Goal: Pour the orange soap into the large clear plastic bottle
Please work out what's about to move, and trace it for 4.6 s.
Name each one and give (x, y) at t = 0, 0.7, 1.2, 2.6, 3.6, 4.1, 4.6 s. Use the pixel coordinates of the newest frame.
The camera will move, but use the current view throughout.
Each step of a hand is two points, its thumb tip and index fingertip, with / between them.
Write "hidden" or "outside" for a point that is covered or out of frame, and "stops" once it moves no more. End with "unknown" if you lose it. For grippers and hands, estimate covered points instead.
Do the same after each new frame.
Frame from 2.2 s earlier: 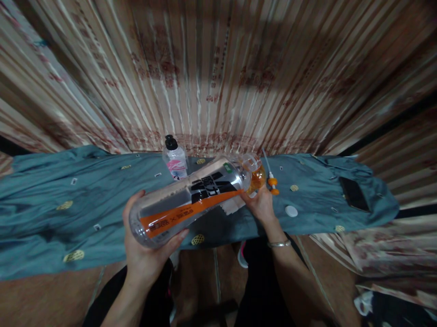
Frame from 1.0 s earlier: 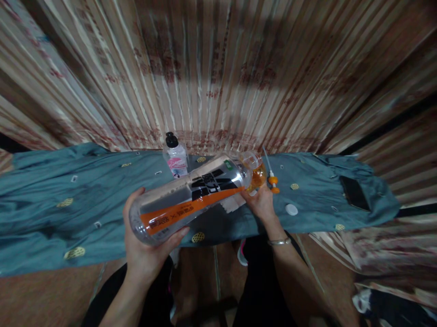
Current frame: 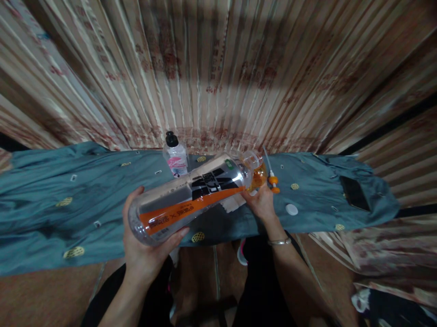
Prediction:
left hand: (184, 228)/(141, 189) (187, 224)/(140, 188) (185, 227)/(141, 188) (182, 228)/(138, 187) (185, 226)/(130, 185) (183, 227)/(130, 184) (179, 229)/(127, 186)

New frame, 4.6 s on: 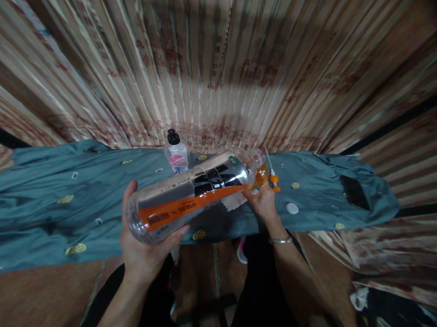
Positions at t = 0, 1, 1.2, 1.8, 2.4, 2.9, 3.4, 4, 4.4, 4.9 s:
left hand: (180, 227)/(128, 183) (184, 226)/(125, 182) (180, 226)/(127, 182) (186, 226)/(126, 182) (181, 226)/(128, 183) (182, 224)/(128, 183) (182, 226)/(133, 184) (181, 222)/(136, 183) (183, 224)/(136, 183) (189, 225)/(141, 183)

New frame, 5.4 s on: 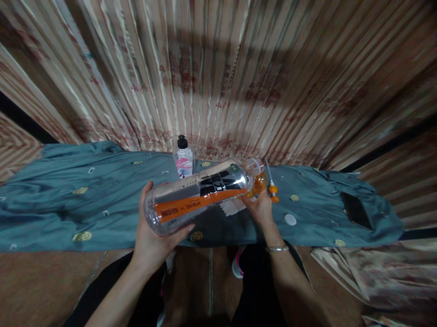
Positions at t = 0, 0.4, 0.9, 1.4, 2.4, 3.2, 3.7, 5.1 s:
left hand: (193, 224)/(151, 182) (190, 221)/(153, 184) (186, 221)/(153, 184) (184, 219)/(156, 186) (184, 222)/(155, 190) (183, 222)/(153, 191) (182, 221)/(154, 189) (183, 222)/(157, 188)

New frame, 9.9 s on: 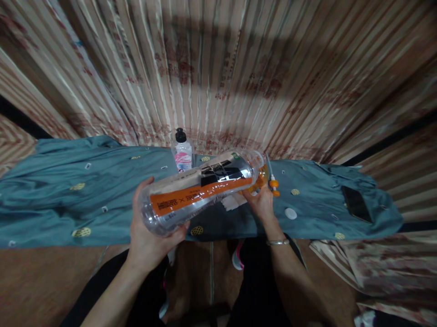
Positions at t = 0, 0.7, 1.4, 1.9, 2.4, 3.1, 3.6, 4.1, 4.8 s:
left hand: (183, 218)/(152, 179) (186, 216)/(158, 182) (184, 217)/(156, 183) (185, 214)/(156, 183) (187, 215)/(156, 185) (187, 221)/(158, 187) (188, 216)/(154, 186) stops
right hand: (240, 185)/(252, 177) (240, 185)/(251, 176) (237, 183)/(255, 174) (236, 182)/(249, 172) (237, 184)/(249, 176) (238, 184)/(249, 175) (236, 184)/(249, 175) (235, 184)/(246, 174) (235, 187)/(246, 169)

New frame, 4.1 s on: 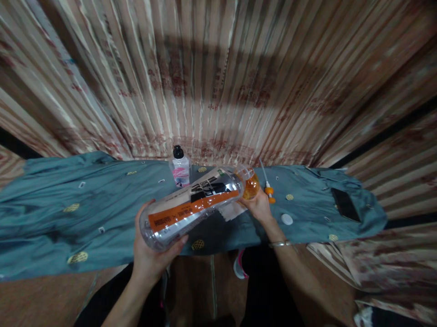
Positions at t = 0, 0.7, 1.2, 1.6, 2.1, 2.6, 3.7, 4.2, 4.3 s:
left hand: (186, 231)/(153, 203) (187, 231)/(153, 203) (186, 232)/(151, 202) (184, 232)/(149, 201) (186, 235)/(150, 202) (184, 237)/(150, 204) (183, 240)/(153, 206) (187, 236)/(153, 204) (188, 237)/(154, 205)

